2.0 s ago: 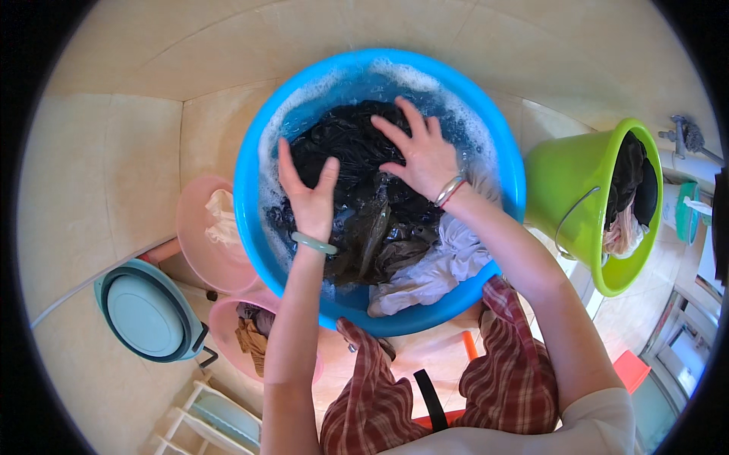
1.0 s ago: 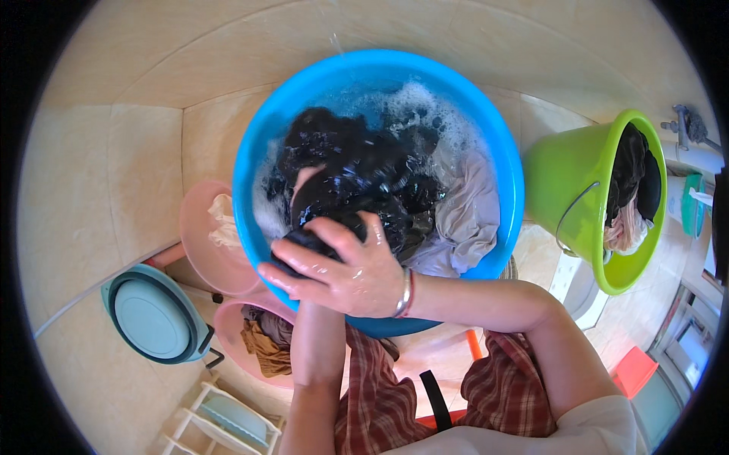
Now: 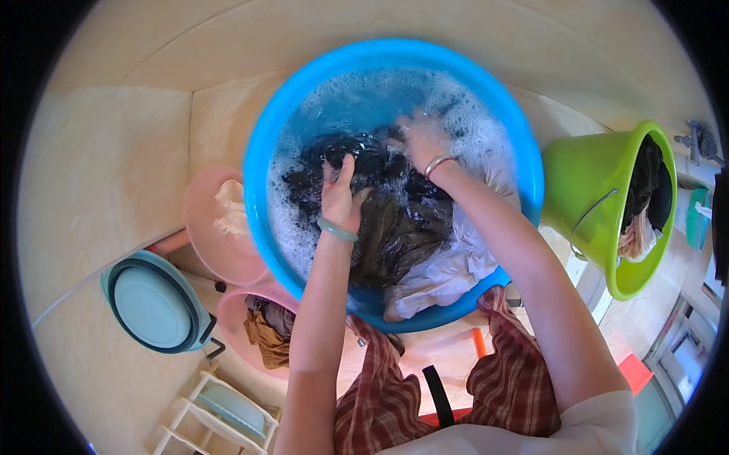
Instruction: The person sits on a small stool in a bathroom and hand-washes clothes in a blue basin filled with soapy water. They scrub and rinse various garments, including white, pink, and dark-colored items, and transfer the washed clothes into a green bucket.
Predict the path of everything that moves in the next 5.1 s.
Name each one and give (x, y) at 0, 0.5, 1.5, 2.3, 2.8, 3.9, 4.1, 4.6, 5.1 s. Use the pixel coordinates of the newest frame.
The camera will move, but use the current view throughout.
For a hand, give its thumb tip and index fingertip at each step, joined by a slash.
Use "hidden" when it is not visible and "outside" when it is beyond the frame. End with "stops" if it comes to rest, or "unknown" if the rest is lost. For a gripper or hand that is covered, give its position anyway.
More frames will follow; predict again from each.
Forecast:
black garment: (362, 162) (349, 187) (367, 156) (346, 176) (361, 192) (384, 140) (366, 157) (376, 139) (386, 249)
left hand: (347, 155)/(336, 154) (304, 146)/(354, 127) (327, 156)/(313, 148) (297, 183)/(335, 162) (322, 166)/(339, 150) (360, 169)/(357, 147) (342, 160)/(323, 130) (338, 170)/(315, 158) (339, 192)/(364, 181)
right hand: (385, 142)/(395, 119) (337, 288)/(325, 280) (397, 146)/(402, 120) (321, 283)/(310, 280) (338, 154)/(350, 145) (417, 129)/(419, 108) (394, 142)/(401, 126) (387, 125)/(390, 93) (411, 339)/(423, 297)

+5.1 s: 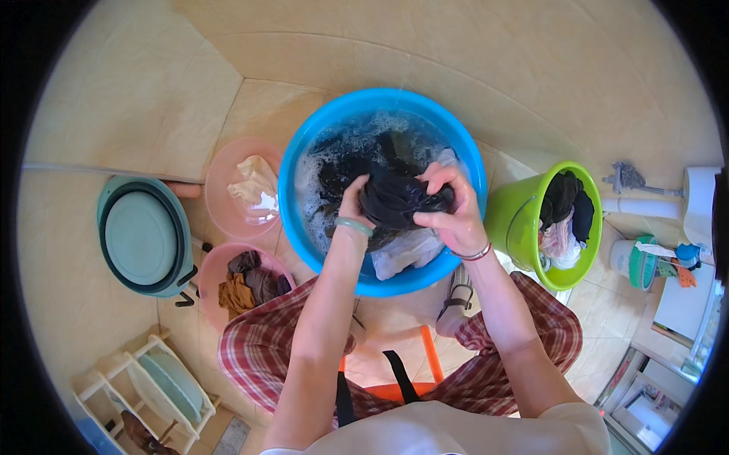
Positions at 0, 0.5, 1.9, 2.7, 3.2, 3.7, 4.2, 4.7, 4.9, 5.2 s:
black garment: (396, 198) (420, 217) (419, 227) (425, 225) (436, 220) (440, 228) (438, 208) (443, 193) (452, 206) (450, 215)
left hand: (364, 174)/(382, 172) (396, 219)/(417, 208) (398, 229)/(423, 218) (435, 221)/(433, 216) (423, 208)/(465, 228) (432, 205)/(430, 203) (378, 193)/(429, 208) (471, 213)/(477, 192) (481, 238)/(502, 228) (469, 276)/(488, 276)
right hand: (417, 216)/(429, 185) (453, 186)/(417, 180) (459, 187)/(423, 173) (409, 185)/(424, 153) (498, 149)/(432, 141) (466, 189)/(440, 166) (461, 189)/(470, 162) (467, 156)/(457, 157) (455, 159)/(444, 164) (420, 175)/(427, 182)

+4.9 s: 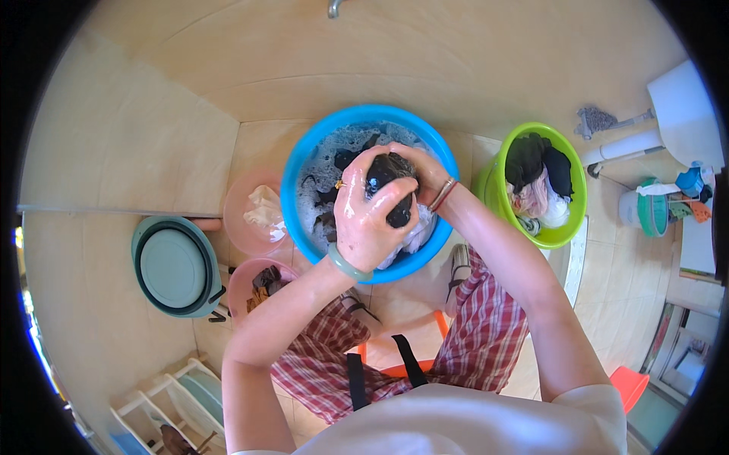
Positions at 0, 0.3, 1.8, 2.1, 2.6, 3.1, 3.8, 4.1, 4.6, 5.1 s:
black garment: (391, 182) (395, 189) (355, 183) (392, 179) (546, 165) (527, 163) (499, 151) stops
black garment: (351, 170) (351, 170) (351, 170) (351, 170) (351, 170) (351, 170) (355, 171) (352, 175) (332, 146) (356, 158)
left hand: (410, 199)/(416, 183) (416, 235)/(426, 230) (292, 172)/(315, 173) (351, 169)/(359, 169) (505, 180)/(506, 183) (483, 214)/(485, 212) (348, 200)/(334, 176) (334, 187)/(322, 179) (306, 121)/(314, 114) (336, 155)/(334, 159)
right hand: (390, 145)/(383, 152) (366, 165)/(374, 169) (396, 173)/(397, 178) (411, 158)/(396, 167) (548, 158)/(544, 142) (506, 195)/(509, 189) (371, 184)/(365, 168) (366, 178)/(368, 174) (369, 169)/(369, 142) (378, 158)/(383, 148)

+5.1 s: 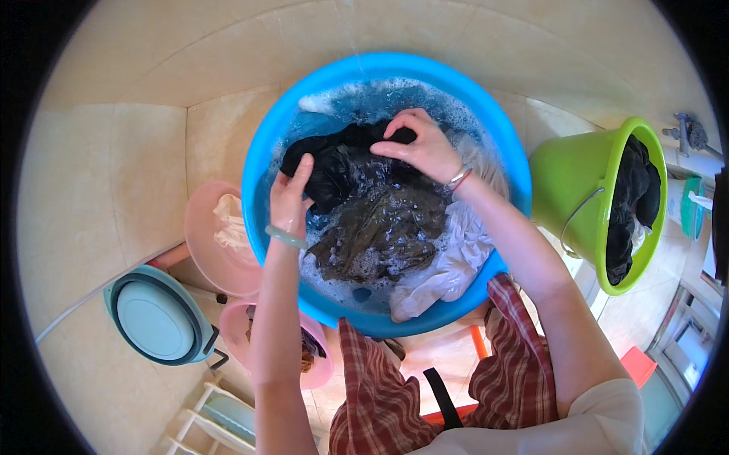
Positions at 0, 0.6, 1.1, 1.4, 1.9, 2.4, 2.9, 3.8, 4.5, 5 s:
black garment: (342, 159) (314, 182) (334, 177) (334, 180) (347, 168) (335, 182) (331, 190) (338, 167) (332, 177) (338, 161)
left hand: (306, 156)/(307, 154) (290, 177)/(310, 155) (303, 193)/(318, 173) (318, 169)/(329, 154) (314, 189)/(303, 167) (293, 159)/(323, 143) (298, 185)/(316, 165) (307, 175)/(305, 161) (287, 176)/(314, 152) (284, 171)/(282, 172)
right hand: (380, 152)/(388, 130) (313, 289)/(302, 273) (303, 268)/(294, 255) (310, 204)/(321, 192) (363, 170)/(353, 142) (320, 284)/(326, 271) (293, 264)/(304, 255) (363, 148)/(370, 128) (284, 267)/(295, 258) (379, 110)/(390, 111)

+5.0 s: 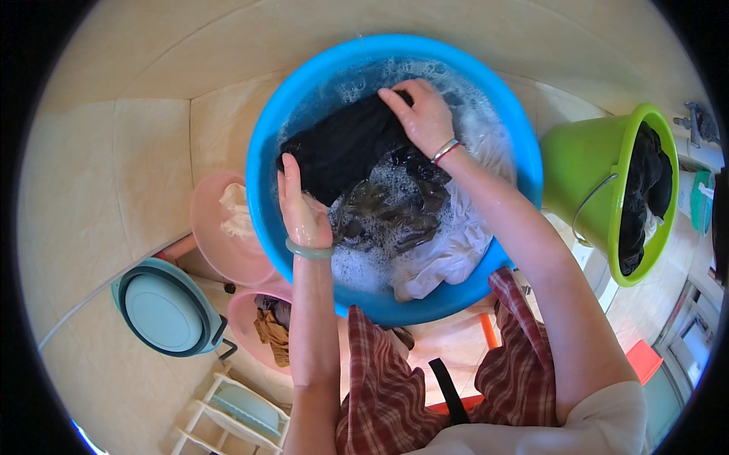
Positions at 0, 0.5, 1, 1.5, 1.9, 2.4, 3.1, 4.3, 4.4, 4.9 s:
black garment: (344, 143) (346, 150) (344, 159) (384, 180) (386, 163) (367, 196) (393, 266) (383, 206) (392, 216) (399, 223)
left hand: (289, 157)/(287, 160) (305, 188)/(295, 187) (300, 181)/(328, 154) (369, 184)/(316, 130) (339, 181)/(318, 142) (357, 196)/(338, 199) (439, 311)/(447, 310) (342, 187)/(347, 182) (377, 217)/(365, 202) (366, 225)/(365, 198)
right hand: (385, 95)/(396, 97) (361, 140)/(359, 119) (363, 135)/(349, 74) (409, 128)/(362, 141) (398, 132)/(389, 103) (395, 135)/(360, 156) (343, 235)/(338, 251) (431, 170)/(403, 171) (421, 161)/(385, 189) (422, 162)/(401, 173)

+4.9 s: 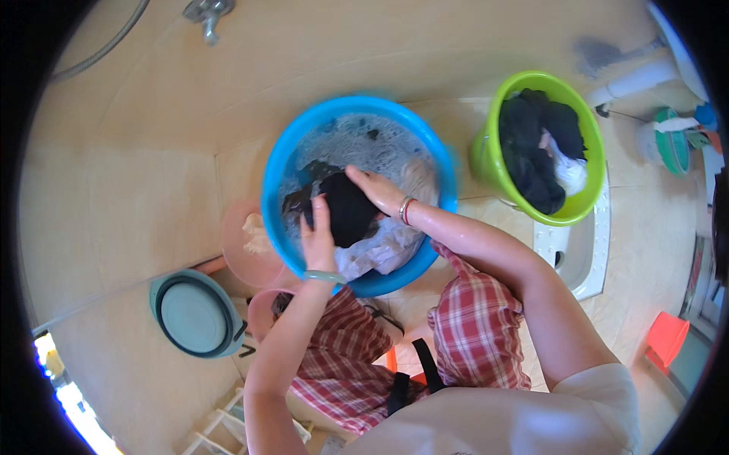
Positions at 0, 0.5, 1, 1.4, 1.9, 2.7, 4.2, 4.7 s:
black garment: (345, 208) (537, 134) (536, 137) (528, 135) stops
olive-brown garment: (308, 188) (308, 188) (308, 188) (308, 188) (308, 191) (296, 167) stops
left hand: (315, 201)/(320, 194) (524, 142)/(507, 149) (407, 192)/(407, 184) (340, 229)/(320, 199) (327, 207)/(308, 199) (299, 205)/(317, 191) (304, 186)/(322, 174) (319, 194)/(329, 185)
right hand: (349, 169)/(349, 183) (557, 100)/(570, 70) (492, 133)/(496, 102) (361, 203)/(347, 175) (362, 191)/(357, 177) (287, 235)/(281, 220) (323, 233)/(313, 231) (305, 233)/(303, 218)

